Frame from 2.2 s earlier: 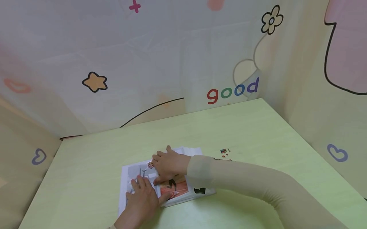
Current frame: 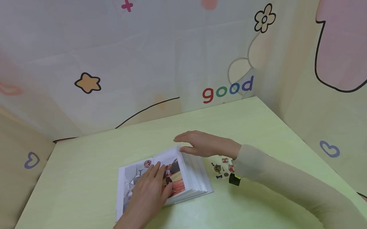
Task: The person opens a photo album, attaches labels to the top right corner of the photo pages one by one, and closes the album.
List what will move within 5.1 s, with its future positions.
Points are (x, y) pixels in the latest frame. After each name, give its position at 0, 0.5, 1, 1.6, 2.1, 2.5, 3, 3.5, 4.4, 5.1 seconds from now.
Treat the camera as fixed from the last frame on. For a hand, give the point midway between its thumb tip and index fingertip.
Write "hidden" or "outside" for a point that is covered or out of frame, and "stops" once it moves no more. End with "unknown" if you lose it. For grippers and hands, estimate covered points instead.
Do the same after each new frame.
left hand: (171, 170) (179, 162) (192, 160) (209, 160) (215, 160) (219, 163) (218, 168) stops
right hand: (180, 144) (195, 143) (207, 143) (223, 147) (225, 155) (224, 157) (226, 159) (225, 159) (224, 160) (226, 157)

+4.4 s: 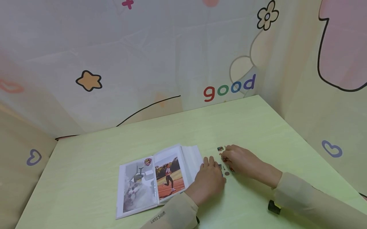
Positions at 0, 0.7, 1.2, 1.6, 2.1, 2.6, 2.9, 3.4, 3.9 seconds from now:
small red sticker: (225, 158) (226, 159) (228, 159) (228, 159) (231, 157) (230, 157) (230, 157) (231, 153) (226, 148)
left hand: (219, 166) (219, 166) (220, 167) (220, 167) (220, 166) (219, 165) (219, 165) (219, 166) (194, 159)
right hand: (225, 159) (226, 156) (228, 156) (228, 156) (231, 154) (229, 153) (229, 153) (230, 149) (225, 144)

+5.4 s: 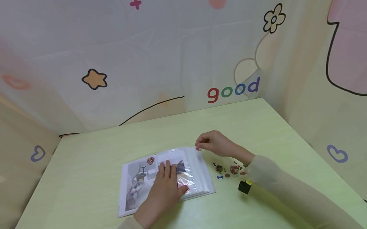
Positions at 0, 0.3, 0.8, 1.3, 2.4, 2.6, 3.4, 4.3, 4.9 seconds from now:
small red sticker: (198, 149) (189, 149) (181, 150) (180, 151) (179, 152) hidden hidden (180, 152) (180, 152)
right hand: (198, 145) (190, 145) (182, 147) (181, 148) (183, 155) (181, 160) (180, 156) (182, 161) (182, 154)

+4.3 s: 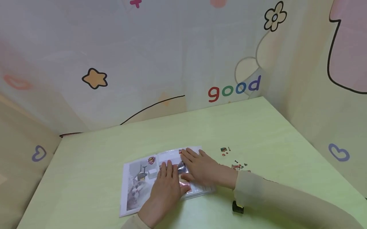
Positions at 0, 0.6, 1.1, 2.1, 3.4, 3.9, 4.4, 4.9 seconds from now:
right hand: (183, 160) (184, 154) (184, 155) (183, 160) (185, 156) (187, 151) (189, 147) (187, 151)

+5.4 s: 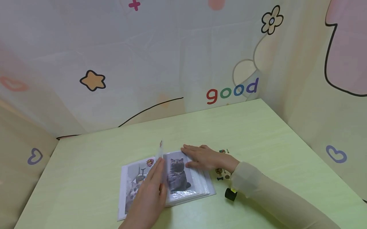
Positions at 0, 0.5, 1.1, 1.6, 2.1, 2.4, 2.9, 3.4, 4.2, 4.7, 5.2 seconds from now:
left hand: (168, 166) (151, 165) (140, 171) (145, 184) (147, 185) (147, 185) (151, 186) (158, 176) (176, 166) (191, 164) (203, 164)

